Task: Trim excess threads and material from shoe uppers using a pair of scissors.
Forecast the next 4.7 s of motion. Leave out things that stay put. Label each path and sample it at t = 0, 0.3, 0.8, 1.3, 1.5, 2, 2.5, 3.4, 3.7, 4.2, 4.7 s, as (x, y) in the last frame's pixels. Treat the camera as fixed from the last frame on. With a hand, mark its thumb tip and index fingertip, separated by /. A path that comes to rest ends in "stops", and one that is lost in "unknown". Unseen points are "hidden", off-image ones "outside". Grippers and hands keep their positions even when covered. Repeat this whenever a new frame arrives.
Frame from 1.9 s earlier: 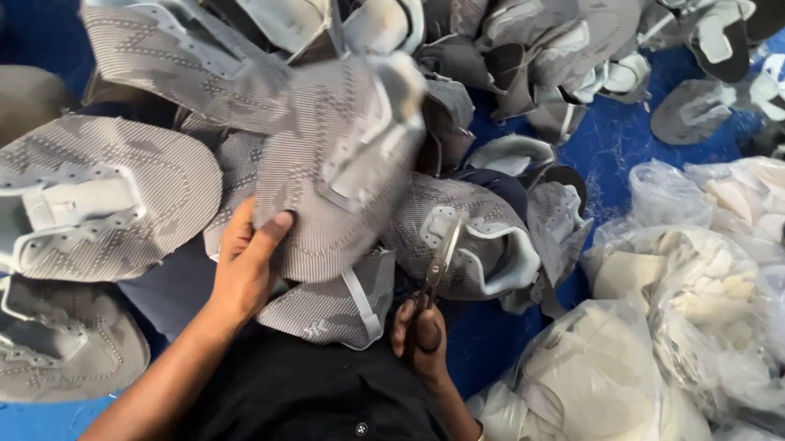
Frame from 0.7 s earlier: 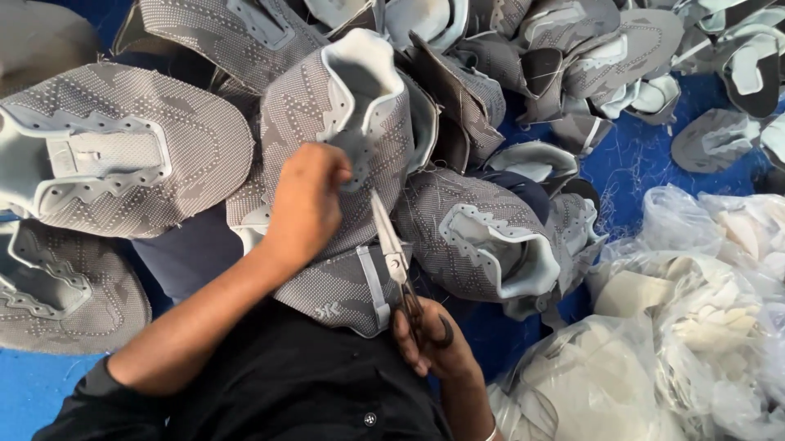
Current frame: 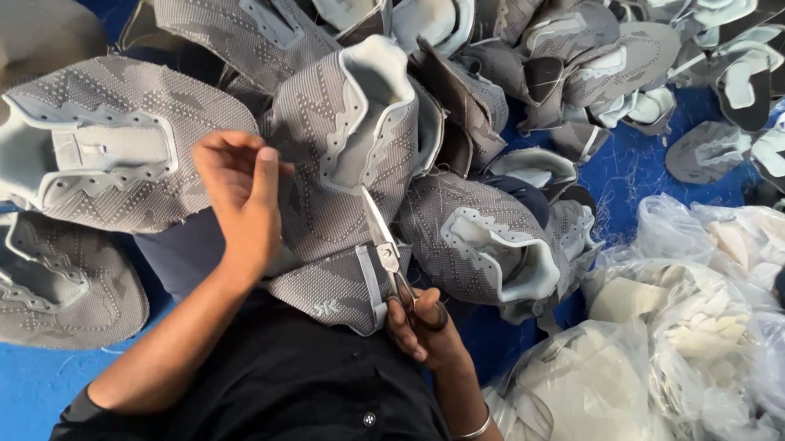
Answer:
metal scissors: (389, 256) (390, 257) (401, 258) (413, 259) (417, 257) (402, 265) (382, 250) (378, 248) (369, 238) (391, 249) (397, 217)
grey knit shoe upper: (346, 145) (346, 145) (356, 148) (348, 149) (354, 158) (356, 163) (354, 158) (354, 162) (357, 162) stops
left hand: (275, 154)/(261, 144) (303, 194)/(263, 158) (337, 240)/(317, 206) (336, 260)/(348, 210) (354, 271)/(346, 217) (339, 194)/(338, 180) (328, 186)/(330, 184) (310, 172)/(317, 164) (318, 180)/(326, 178) (354, 147)/(367, 115) (350, 134)/(355, 128)
right hand: (438, 294)/(399, 319) (442, 294)/(400, 320) (447, 300)/(406, 321) (435, 305)/(406, 319) (443, 297)/(410, 316) (451, 301)/(413, 328) (436, 276)/(402, 312) (439, 267)/(399, 309) (430, 258)/(395, 299) (442, 280)/(405, 311) (457, 243)/(404, 278)

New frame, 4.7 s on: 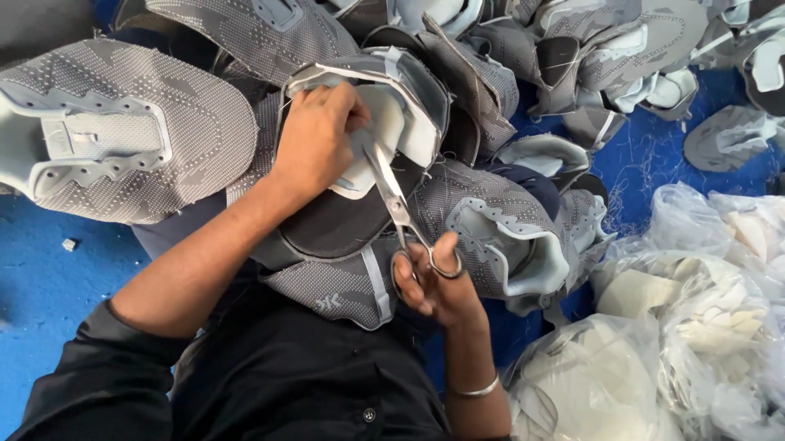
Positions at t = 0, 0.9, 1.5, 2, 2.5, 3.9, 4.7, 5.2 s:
metal scissors: (399, 211) (399, 191) (401, 204) (395, 210) (401, 210) (413, 233) (405, 234) (460, 240)
grey knit shoe upper: (362, 153) (365, 147) (364, 147) (342, 175) (343, 175) (336, 190) (339, 160) (348, 152)
left hand: (351, 124)/(356, 118) (359, 126)/(361, 122) (354, 114)/(372, 78) (361, 114)/(361, 110) (348, 146)/(359, 118) (350, 279)/(294, 172) (290, 205)/(265, 169) (326, 195)/(321, 157)
right hand: (460, 238)/(406, 273) (452, 220)/(414, 252) (449, 239)/(407, 265) (447, 253)/(403, 273) (447, 256)/(403, 273) (454, 282)/(409, 292) (446, 284)/(404, 295) (459, 266)/(423, 273)

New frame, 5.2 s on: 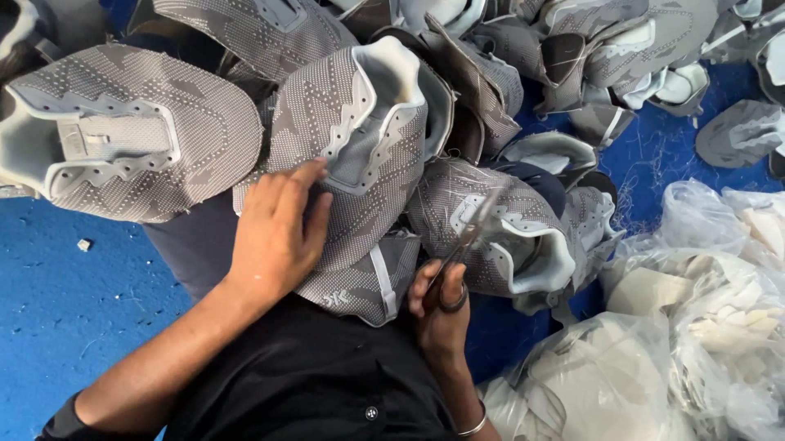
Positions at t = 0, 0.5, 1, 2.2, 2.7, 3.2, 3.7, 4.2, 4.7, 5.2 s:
metal scissors: (464, 243) (443, 234) (429, 236) (442, 249) (407, 262) (411, 271) (404, 267) (403, 265) (407, 259) (418, 262)
grey knit shoe upper: (347, 157) (349, 154) (296, 110) (349, 122) (339, 127) (355, 123) stops
left hand: (327, 200)/(321, 162) (320, 147)/(264, 84) (295, 156)/(289, 125) (330, 185)/(356, 173) (360, 226)/(354, 180) (359, 212)/(358, 199) (356, 204)/(352, 186) (352, 197)/(353, 195) (354, 192)/(356, 189) (370, 177)/(374, 169)
right hand: (463, 269)/(427, 276) (452, 290)/(417, 289) (441, 281)/(412, 289) (472, 310)/(425, 306) (459, 309)/(412, 324) (478, 304)/(423, 334) (468, 296)/(418, 328) (464, 295)/(419, 327) (467, 288)/(428, 320) (478, 296)/(427, 326)

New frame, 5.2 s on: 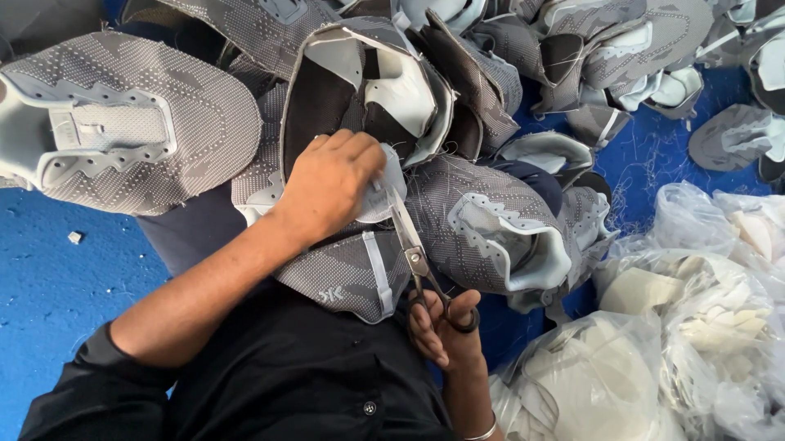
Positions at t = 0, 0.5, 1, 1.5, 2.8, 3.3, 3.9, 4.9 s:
metal scissors: (417, 260) (405, 242) (412, 238) (410, 245) (414, 205) (406, 211) (407, 205) (437, 202)
left hand: (372, 173)/(376, 165) (366, 163)/(363, 164) (371, 167)/(359, 155) (370, 224)/(370, 183) (368, 225)/(366, 187) (367, 225)/(367, 187) (366, 222)/(363, 185) (294, 183)/(323, 143)
right hand: (476, 294)/(424, 324) (470, 270)/(421, 307) (458, 283)/(415, 306) (394, 279)/(420, 278) (406, 251)/(435, 261) (397, 255)/(433, 263) (397, 250)/(432, 258) (406, 237)/(424, 244)

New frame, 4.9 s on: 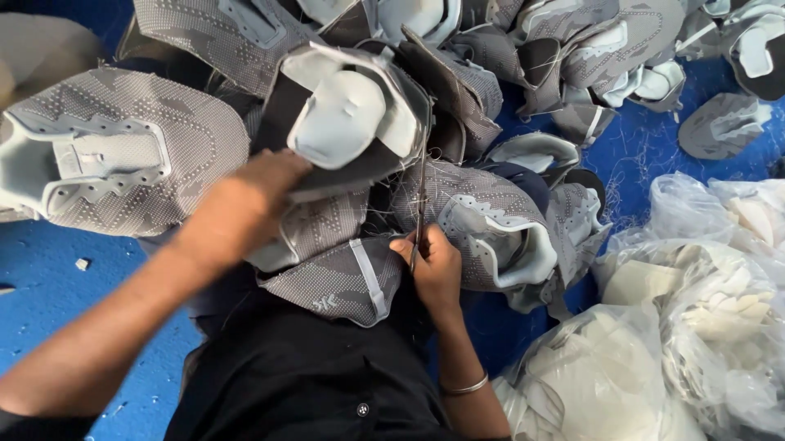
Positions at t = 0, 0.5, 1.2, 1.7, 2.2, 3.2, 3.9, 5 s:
metal scissors: (421, 206) (417, 209) (405, 219) (422, 223) (553, 272) hidden outside (583, 294)
grey knit shoe upper: (341, 123) (283, 126) (194, 131) hidden hidden hidden hidden hidden
grey knit shoe upper: (577, 227) (577, 227) (577, 227) (577, 227) (577, 227) (607, 176) (510, 232) (446, 235)
grey knit shoe upper: hidden hidden hidden hidden hidden hidden (542, 52) (475, 199)
right hand: (393, 242)/(411, 248) (392, 247)/(411, 251) (382, 254)/(414, 258) (394, 254)/(419, 257) (529, 288)/(496, 284) (666, 168)/(673, 162) (627, 251)/(659, 238) (499, 291)/(508, 288)

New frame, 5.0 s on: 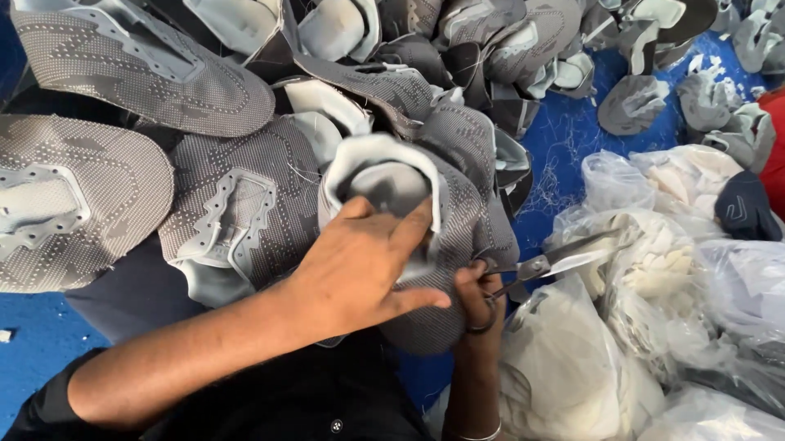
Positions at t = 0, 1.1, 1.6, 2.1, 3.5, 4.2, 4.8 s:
metal scissors: (534, 268) (399, 304) (389, 282) (387, 305) (382, 274) (358, 281) (355, 287)
grey knit shoe upper: (402, 233) (270, 229) (219, 223) (191, 214) (273, 202) (274, 201) (267, 201)
left hand: (441, 302)/(421, 214) (300, 234)/(289, 189) (206, 225)/(166, 182) (183, 227)/(121, 194) (308, 235)/(328, 217) (281, 227)/(289, 217) (267, 230)/(272, 222)
right hand: (459, 278)/(468, 274) (464, 344)/(397, 359) (427, 331)/(389, 344) (454, 342)/(392, 360) (390, 323)/(384, 334) (411, 299)/(382, 335) (411, 314)/(381, 341)

